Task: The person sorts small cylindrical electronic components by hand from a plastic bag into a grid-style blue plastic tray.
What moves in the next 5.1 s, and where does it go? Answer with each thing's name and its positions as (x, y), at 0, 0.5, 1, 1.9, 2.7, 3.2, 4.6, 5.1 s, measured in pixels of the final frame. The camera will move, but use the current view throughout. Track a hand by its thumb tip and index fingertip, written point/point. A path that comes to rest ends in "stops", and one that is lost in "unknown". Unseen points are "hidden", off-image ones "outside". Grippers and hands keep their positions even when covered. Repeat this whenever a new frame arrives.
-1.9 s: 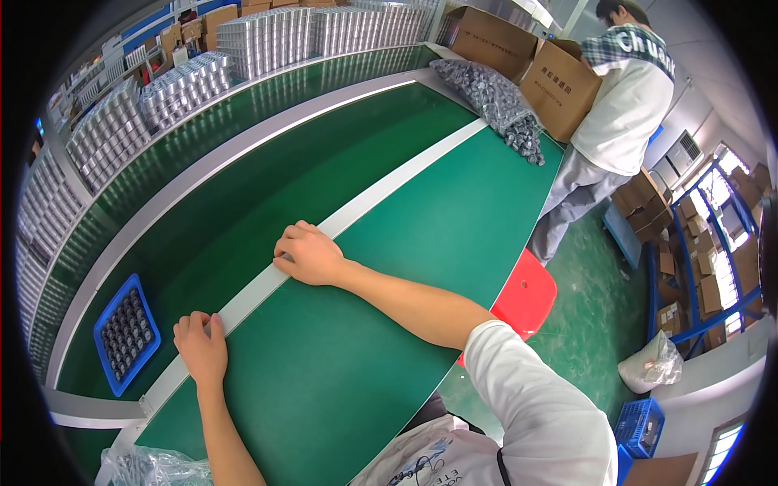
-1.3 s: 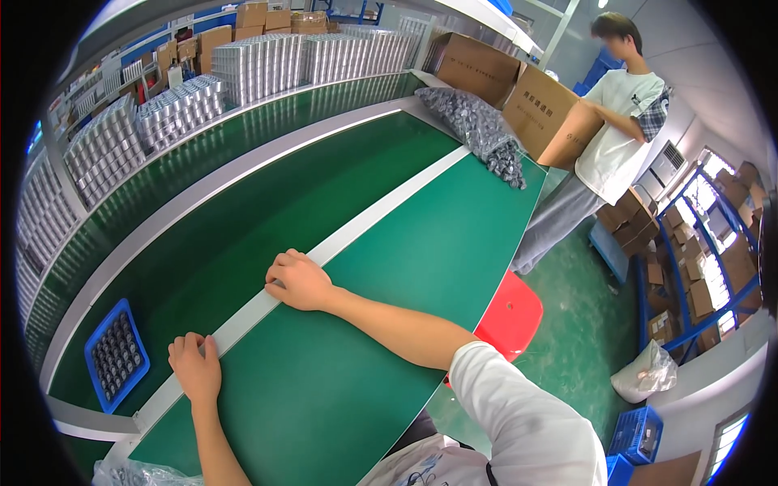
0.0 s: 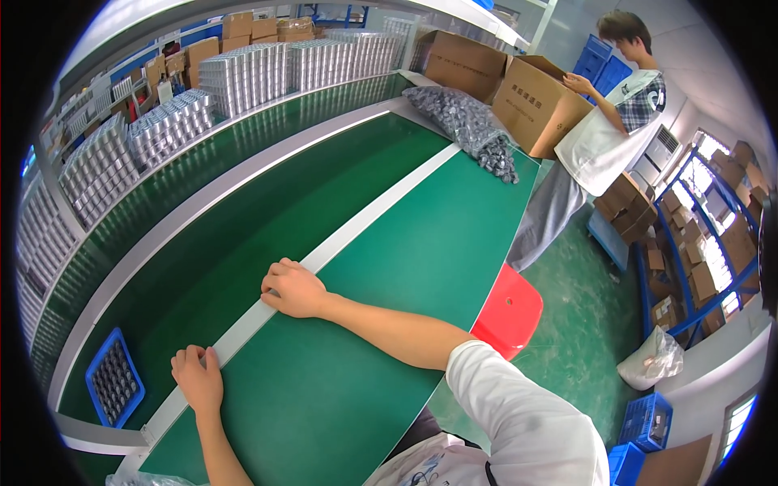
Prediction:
left hand: (207, 352)/(202, 357) (208, 351)/(203, 357) (203, 358)/(198, 364) (188, 359)/(185, 369) (186, 350)/(182, 357) (183, 354)/(176, 359) (167, 335)/(163, 338) (163, 306)/(146, 298)
right hand: (266, 297)/(271, 296) (267, 296)/(271, 295) (262, 303)/(264, 299) (250, 299)/(259, 292) (243, 296)/(257, 280) (243, 297)/(258, 280) (220, 295)/(241, 287) (199, 276)/(209, 248)

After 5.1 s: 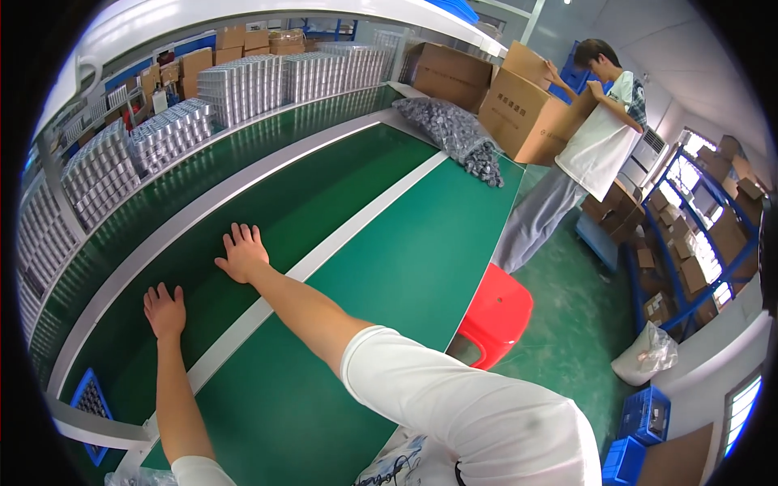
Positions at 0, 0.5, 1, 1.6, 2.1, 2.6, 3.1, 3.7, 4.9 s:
left hand: (175, 291)/(158, 285) (161, 293)/(145, 290) (157, 302)/(142, 299) (154, 313)/(139, 309) (162, 341)/(145, 331) (161, 364)/(147, 353) (161, 372)/(146, 359) (160, 372)/(145, 358) unknown
right hand: (215, 260)/(225, 235) (212, 268)/(223, 243) (218, 277)/(233, 246) (223, 280)/(237, 254) (219, 302)/(232, 293) (229, 334)/(236, 326) (235, 334)/(243, 330) stops

